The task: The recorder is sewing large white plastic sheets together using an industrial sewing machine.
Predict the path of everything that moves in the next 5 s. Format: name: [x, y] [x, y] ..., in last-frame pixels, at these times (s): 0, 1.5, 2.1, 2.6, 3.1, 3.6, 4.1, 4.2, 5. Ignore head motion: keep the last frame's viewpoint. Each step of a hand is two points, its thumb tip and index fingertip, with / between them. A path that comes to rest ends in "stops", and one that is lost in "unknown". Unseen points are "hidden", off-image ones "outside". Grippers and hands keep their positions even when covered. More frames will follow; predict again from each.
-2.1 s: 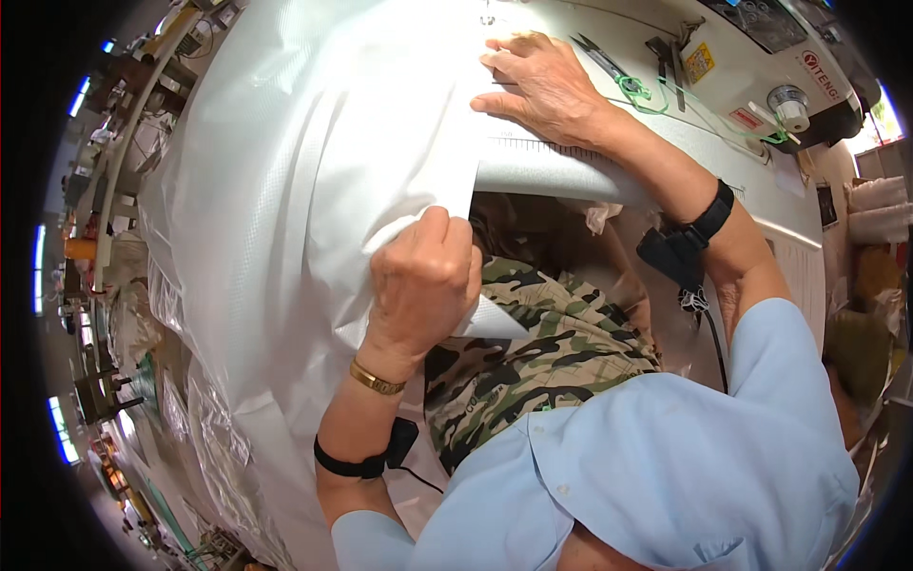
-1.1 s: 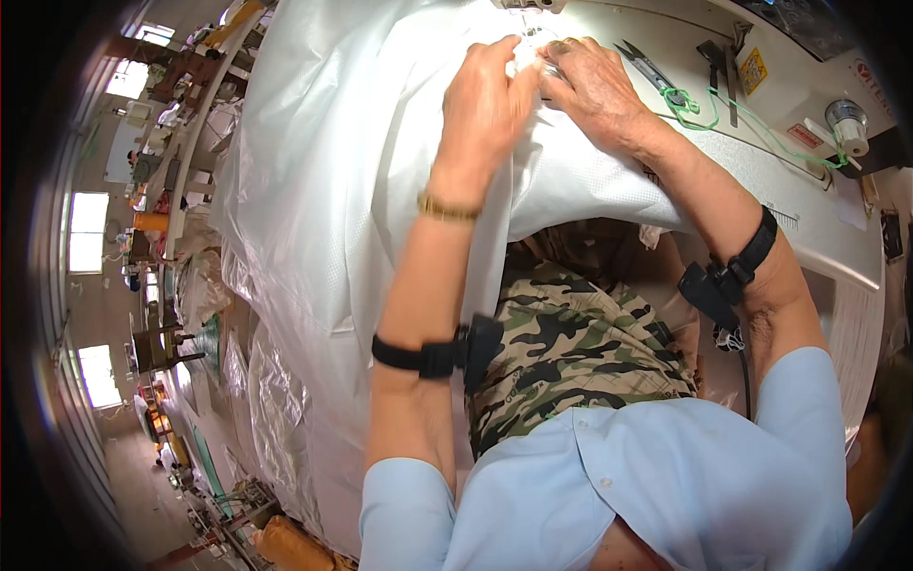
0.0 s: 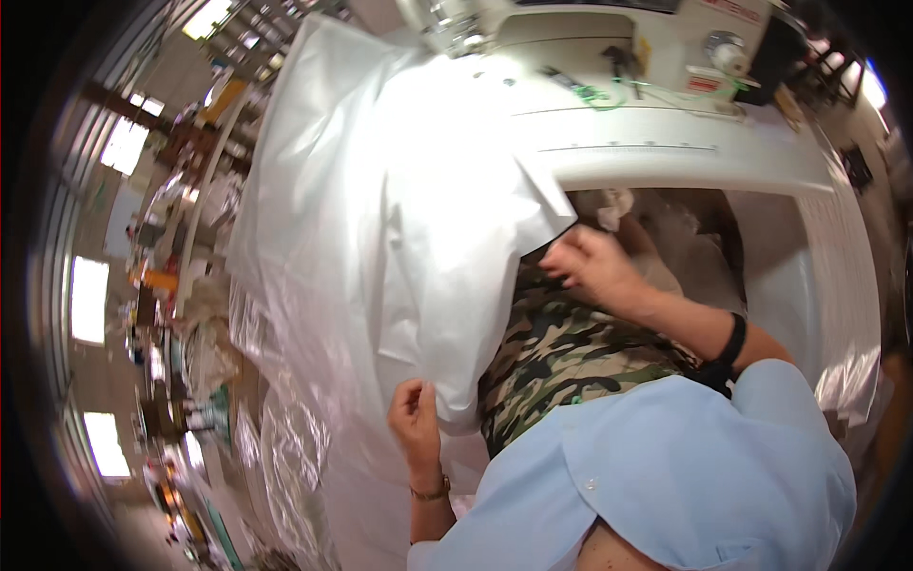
white woven plastic sheet with translucent liner: [392, 214] [377, 249] [382, 280] [320, 200] [363, 248] [382, 291] [394, 306] [398, 311] [403, 322]
left hand: [427, 386]/[428, 387] [499, 238]/[506, 240] [481, 216]/[498, 229] [400, 125]/[395, 141] [475, 263]/[473, 271] [493, 263]/[487, 250] [451, 275]/[504, 241] [461, 272]/[498, 246] [477, 267]/[496, 260]
right hand: [550, 250]/[550, 258] [516, 210]/[515, 202] [510, 246]/[492, 239] [370, 236]/[369, 199] [509, 317]/[520, 305] [500, 230]/[492, 224] [505, 234]/[500, 223] [506, 236]/[499, 225] [494, 245]/[473, 233]

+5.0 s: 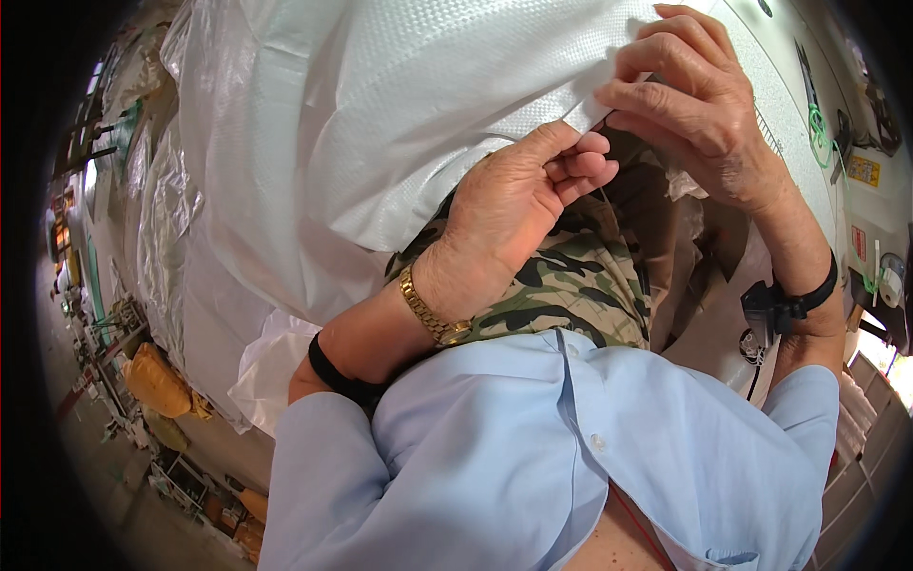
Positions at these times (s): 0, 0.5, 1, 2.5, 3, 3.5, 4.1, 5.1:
white woven plastic sheet with translucent liner: [378, 121] [376, 123] [378, 118] [386, 26] outside outside outside outside
left hand: [555, 121]/[586, 135] [566, 120]/[584, 150] [562, 103]/[540, 173] [576, 127]/[599, 94] [595, 134]/[615, 124] [597, 98]/[592, 105] [615, 127]/[618, 137] [669, 18]/[689, 24]
right hand: [612, 123]/[611, 88] [627, 130]/[608, 97] [642, 147]/[631, 116] [614, 139]/[634, 127] [642, 74]/[655, 59] [653, 56]/[671, 45] outside [680, 3]/outside

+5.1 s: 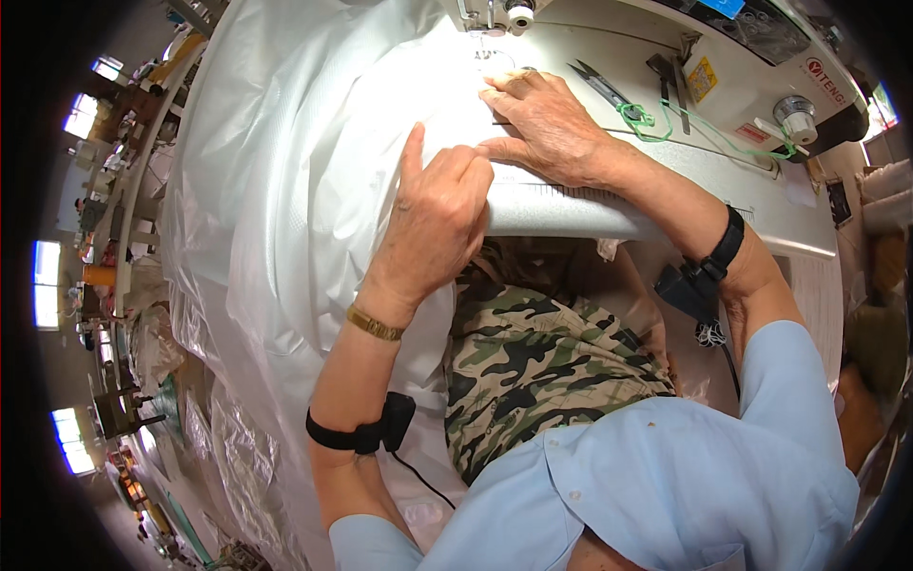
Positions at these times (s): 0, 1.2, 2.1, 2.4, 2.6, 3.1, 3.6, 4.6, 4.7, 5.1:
white woven plastic sheet with translucent liner: [321, 193] [324, 208] [307, 165] [301, 174] [297, 170] [300, 172] [301, 179] [270, 211] [266, 218] [274, 224]
black thread snips with green cord: [608, 91] [608, 91] [608, 91] [608, 91] [608, 91] [608, 91] [608, 91] [574, 95] [561, 103] [478, 89]
left hand: [472, 189]/[482, 184] [483, 176]/[480, 167] [466, 125]/[468, 126] [465, 105]/[464, 117] [463, 95]/[460, 103] [461, 95]/[459, 100] [463, 118]/[464, 119] [404, 91]/[407, 83] [403, 99]/[406, 89] [426, 119]/[426, 107]
right hand: [477, 152]/[489, 92] [502, 100]/[489, 100] [504, 120]/[496, 108] [502, 116]/[494, 105] [502, 110]/[494, 98] [502, 46]/[496, 44] [499, 47]/[493, 43] [584, 111]/[594, 108] [572, 116]/[579, 109] [471, 105]/[488, 87]

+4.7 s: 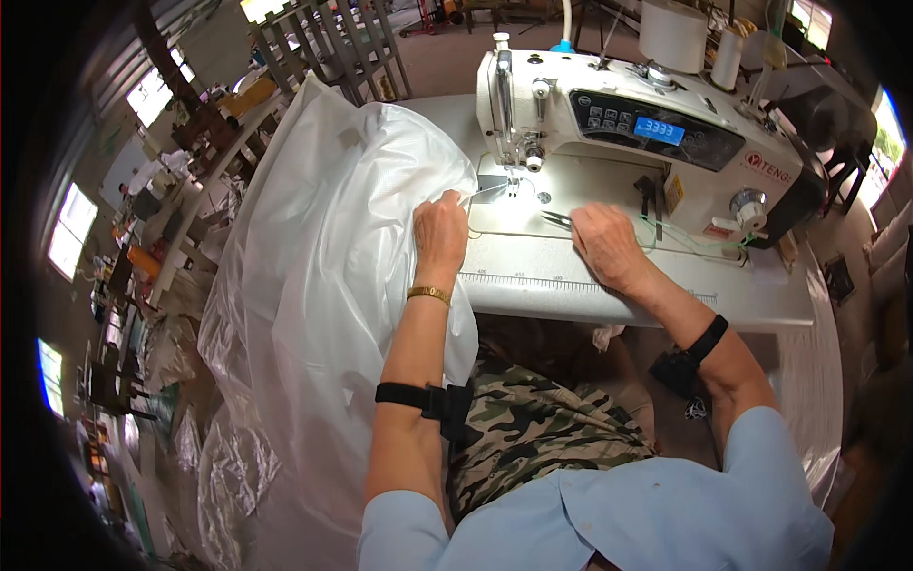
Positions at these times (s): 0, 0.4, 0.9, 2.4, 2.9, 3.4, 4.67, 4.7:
white woven plastic sheet with translucent liner: [335, 271] [343, 277] [335, 328] [331, 407] hidden hidden hidden hidden
black thread snips with green cord: [565, 221] [508, 207] [546, 213] [572, 219] stops
white woven plastic sheet: hidden hidden hidden hidden [286, 377] [286, 377] [274, 348] [272, 348]
left hand: [454, 207]/[456, 199] [469, 225]/[470, 216] [475, 227]/[473, 225] [446, 516]/[433, 519] outside outside [305, 376]/[307, 378] [300, 377]/[303, 379]
right hand: [573, 231]/[579, 226] [502, 219]/[515, 206] [553, 229]/[548, 201] [422, 405]/[400, 383] [407, 261]/[406, 247] [421, 253]/[417, 239] [435, 267]/[428, 252] [435, 267]/[428, 253]

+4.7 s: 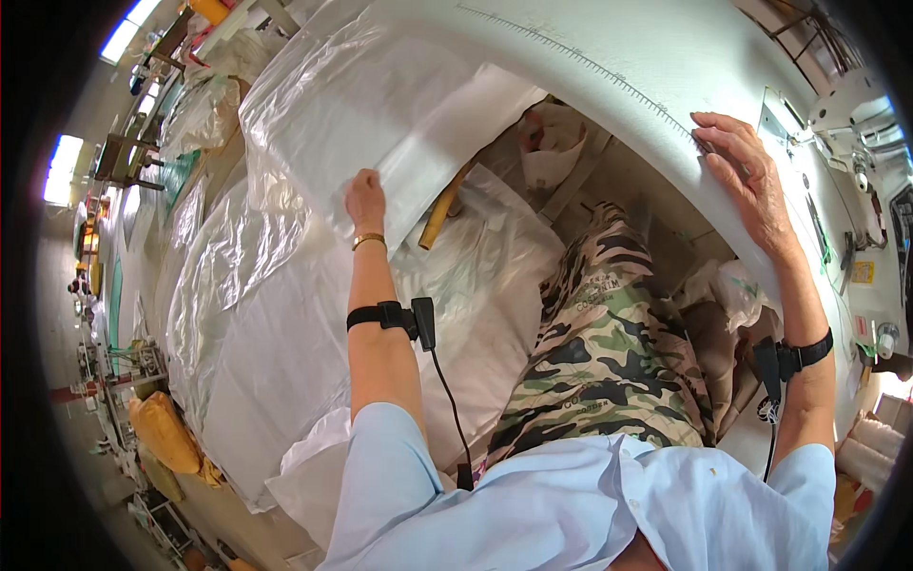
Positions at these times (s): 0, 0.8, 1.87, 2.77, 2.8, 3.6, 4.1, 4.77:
white woven plastic sheet: [385, 121] [446, 545] [735, 436] [745, 449] [748, 452] [614, 267] [702, 369] [772, 469]
left hand: [371, 174]/[372, 177] [516, 421]/[512, 425] [666, 416]/[651, 390] [669, 405]/[661, 404] [672, 408]/[665, 405] unknown
right hand: [710, 159]/[700, 134] [577, 314]/[558, 303] [669, 391]/[663, 391] [725, 316]/[715, 307] [736, 313]/[728, 303] [760, 387]/[756, 385] [739, 363]/[763, 343] [708, 310]/[722, 304]

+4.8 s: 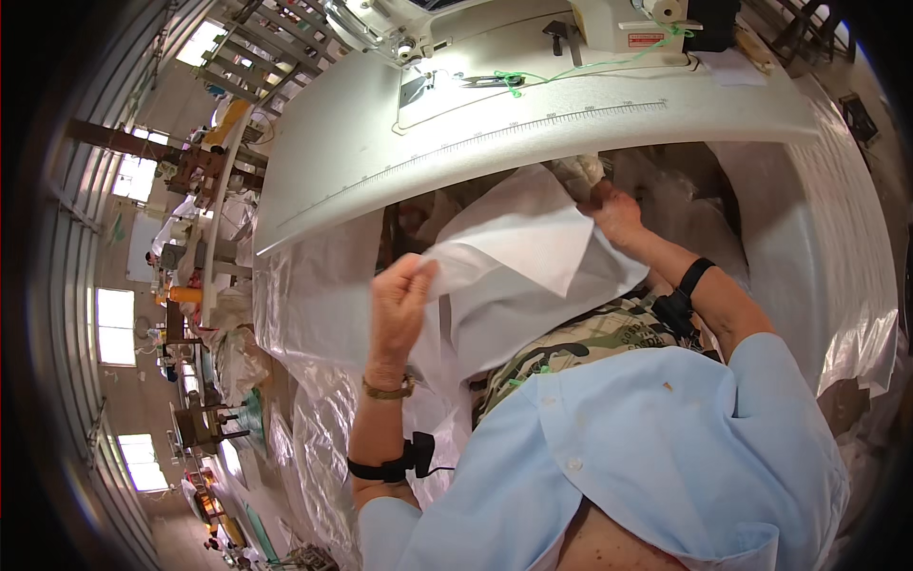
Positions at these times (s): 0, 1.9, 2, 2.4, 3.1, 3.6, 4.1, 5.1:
white woven plastic sheet: [506, 278] hidden [406, 283] [406, 254] [426, 225] [432, 216] [518, 219] [505, 224]
right hand: [579, 206]/[598, 186] [593, 265]/[586, 257] [563, 246]/[563, 232] [545, 239]/[555, 236] [636, 195]/[639, 209] [628, 210]/[635, 224] [618, 226]/[623, 235] [714, 376]/[714, 371]

